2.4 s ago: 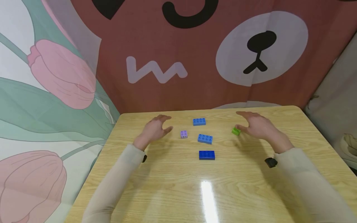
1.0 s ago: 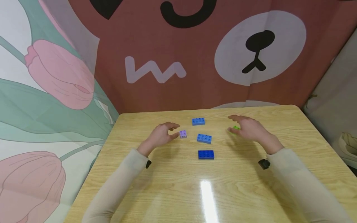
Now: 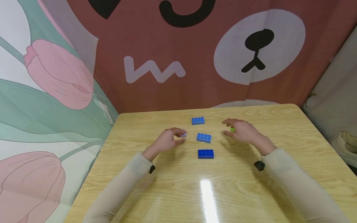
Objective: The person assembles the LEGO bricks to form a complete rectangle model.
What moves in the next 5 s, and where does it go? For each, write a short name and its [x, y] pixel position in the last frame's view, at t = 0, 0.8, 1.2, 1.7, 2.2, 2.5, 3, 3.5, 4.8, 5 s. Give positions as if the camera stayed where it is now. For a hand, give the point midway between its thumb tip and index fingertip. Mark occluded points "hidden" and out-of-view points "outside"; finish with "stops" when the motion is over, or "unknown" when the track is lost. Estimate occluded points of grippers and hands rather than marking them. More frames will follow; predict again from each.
dark blue 2x4 LEGO brick: [205, 154] [205, 154] [205, 154] [205, 154] [205, 154] [206, 153] [205, 153] [202, 151] [197, 145] [197, 145]
light blue 2x4 LEGO brick: [204, 138] [204, 138] [204, 138] [204, 138] [204, 138] [204, 137] [204, 137] [206, 138] [213, 143] [212, 144]
left hand: [188, 137] [193, 144] [195, 147] [199, 150] [202, 152] [203, 153] [202, 154] [199, 151] [194, 145] [194, 145]
right hand: [224, 128] [220, 132] [218, 134] [214, 136] [212, 137] [211, 138] [210, 139] [211, 139] [219, 143] [218, 144]

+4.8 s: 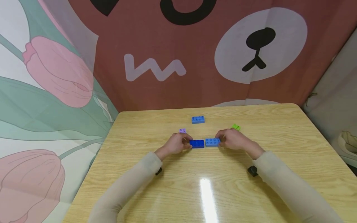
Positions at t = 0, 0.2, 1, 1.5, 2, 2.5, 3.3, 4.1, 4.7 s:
right hand: [219, 142] [218, 143] [218, 144] [219, 144] [218, 144] [215, 135] [211, 125] [207, 120] [206, 118]

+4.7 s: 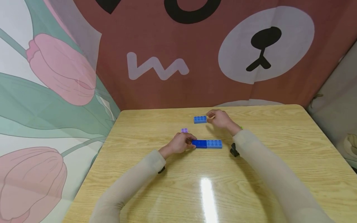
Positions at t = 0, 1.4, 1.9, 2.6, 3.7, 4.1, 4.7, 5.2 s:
light blue 2x4 LEGO brick: [200, 120] [199, 120] [199, 120] [201, 121] [205, 121] [207, 123] [209, 126] [209, 130]
right hand: [208, 118] [204, 119] [203, 121] [205, 122] [210, 122] [212, 124] [214, 127] [214, 131]

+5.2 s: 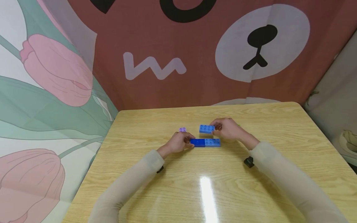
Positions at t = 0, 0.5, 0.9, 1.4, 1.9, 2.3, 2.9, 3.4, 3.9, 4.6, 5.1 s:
light blue 2x4 LEGO brick: [207, 129] [207, 134] [207, 138] [206, 139] stops
right hand: [212, 130] [211, 135] [212, 138] [211, 140] stops

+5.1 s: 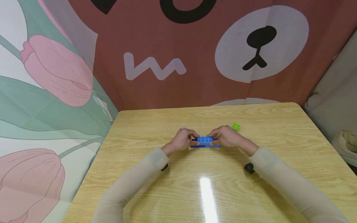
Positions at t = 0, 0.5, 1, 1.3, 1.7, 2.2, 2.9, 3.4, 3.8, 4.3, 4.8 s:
right hand: [210, 141] [210, 141] [210, 141] [210, 141] [213, 137] [220, 131] [229, 126] [234, 124] [237, 125] stops

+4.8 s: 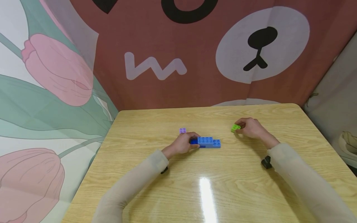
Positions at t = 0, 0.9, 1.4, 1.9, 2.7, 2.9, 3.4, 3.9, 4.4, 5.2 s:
lime green 2x2 LEGO brick: [235, 128] [229, 130] [225, 133] [220, 137] [217, 141] stops
right hand: [237, 128] [230, 130] [226, 133] [221, 138] [217, 141] stops

